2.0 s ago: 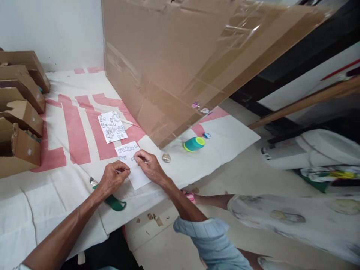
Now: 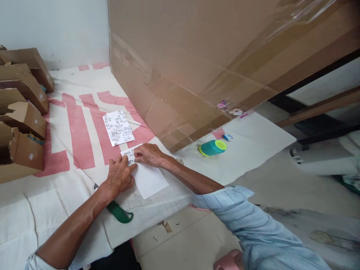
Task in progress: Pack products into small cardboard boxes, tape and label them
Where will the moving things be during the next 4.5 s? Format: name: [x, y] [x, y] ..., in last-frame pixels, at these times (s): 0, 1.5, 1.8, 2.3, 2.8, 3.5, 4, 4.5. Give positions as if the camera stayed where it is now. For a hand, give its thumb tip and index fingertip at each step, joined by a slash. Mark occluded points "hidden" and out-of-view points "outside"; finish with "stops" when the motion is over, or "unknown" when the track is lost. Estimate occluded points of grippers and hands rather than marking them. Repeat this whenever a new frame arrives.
small metal clip: [134, 151] [137, 149] [144, 150] stops
left hand: [129, 176]/[135, 169] [130, 175]/[134, 167] [128, 175]/[133, 169] [105, 137]/[110, 138] [124, 166]/[128, 170] [139, 160]/[140, 157] [142, 160]/[144, 161] [136, 161]/[140, 161]
right hand: [138, 159]/[138, 161] [139, 149]/[138, 152] [147, 155]/[148, 159] [155, 167]/[153, 168] [147, 159]/[145, 157] [150, 158]/[150, 160] [148, 158]/[148, 160] [145, 157]/[146, 160]

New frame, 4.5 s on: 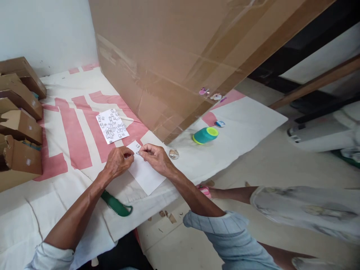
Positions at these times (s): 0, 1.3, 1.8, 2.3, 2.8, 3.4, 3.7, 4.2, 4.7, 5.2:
small metal clip: [137, 153] [135, 152] [138, 153] [128, 159] [129, 159] [132, 161] [137, 147] [134, 149] stops
left hand: [131, 157]/[135, 157] [109, 156]/[114, 156] [113, 157]/[117, 159] [129, 160]/[130, 159] [128, 161]/[131, 158] [130, 163]/[134, 161] [120, 159]/[123, 158] [115, 158]/[118, 159] stops
right hand: [138, 153]/[140, 155] [136, 152]/[135, 156] [140, 155]/[135, 155] [126, 164]/[128, 161] [128, 161]/[130, 163] [132, 161]/[133, 163] [138, 148]/[139, 151] [138, 148]/[137, 153] [136, 148]/[136, 149] [136, 148]/[137, 152]

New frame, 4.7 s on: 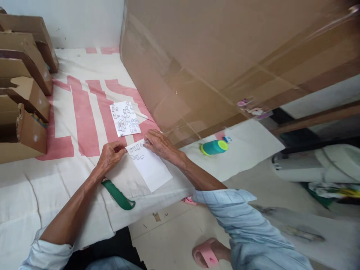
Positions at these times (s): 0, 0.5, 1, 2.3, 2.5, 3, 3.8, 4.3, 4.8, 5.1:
left hand: [126, 150]/[129, 151] [126, 150]/[128, 151] [125, 151]/[128, 152] [88, 213]/[94, 206] [89, 214]/[96, 208] [88, 213]/[95, 207] [90, 227]/[96, 217] [88, 256]/[93, 239] [24, 252]/[8, 237] outside
right hand: [146, 143]/[146, 144] [146, 143]/[146, 148] [146, 144]/[145, 147] [144, 147]/[140, 146] [153, 158]/[149, 154] [143, 181]/[144, 175] [115, 206]/[116, 198] [116, 207]/[117, 197] [114, 202]/[116, 193] [115, 202]/[117, 196]

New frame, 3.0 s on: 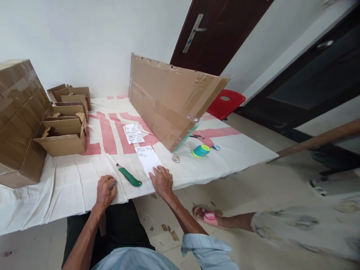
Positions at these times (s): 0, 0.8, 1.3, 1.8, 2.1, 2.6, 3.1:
left hand: [113, 186]/[117, 183] [114, 196]/[118, 189] [112, 217]/[116, 205] [75, 201]/[67, 192] [56, 225]/[46, 216] [29, 243]/[25, 236] [17, 254]/[12, 251]
right hand: [151, 173]/[152, 170] [131, 184]/[131, 181] stops

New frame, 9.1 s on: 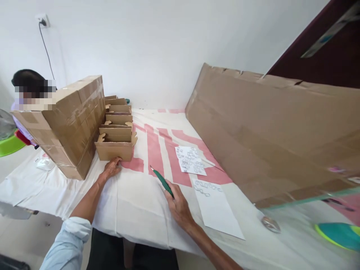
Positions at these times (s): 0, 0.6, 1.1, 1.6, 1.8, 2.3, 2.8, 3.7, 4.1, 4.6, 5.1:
green utility knife: [163, 181] [164, 203] [164, 205] [162, 202] [167, 204] [162, 197] [165, 198] [168, 198] stops
right hand: [167, 191]/[162, 180] [172, 216]/[166, 204] [169, 217]/[166, 207] [169, 215]/[167, 206] [170, 215]/[167, 206] [170, 210]/[166, 201] [172, 208]/[169, 201] [210, 177]/[206, 181] [207, 175]/[204, 179] [209, 174]/[205, 175] [210, 175]/[207, 178]

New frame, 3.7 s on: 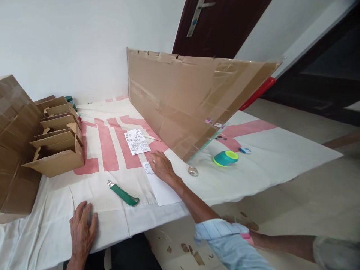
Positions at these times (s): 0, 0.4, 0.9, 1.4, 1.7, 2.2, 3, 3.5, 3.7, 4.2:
right hand: [150, 159]/[149, 162] [149, 156]/[149, 160] [150, 155]/[149, 156] [151, 155]/[151, 158] [152, 155]/[153, 159] [153, 154]/[154, 158] [145, 157]/[146, 162] [143, 156]/[144, 161] [142, 157]/[145, 163] [152, 148]/[150, 151]

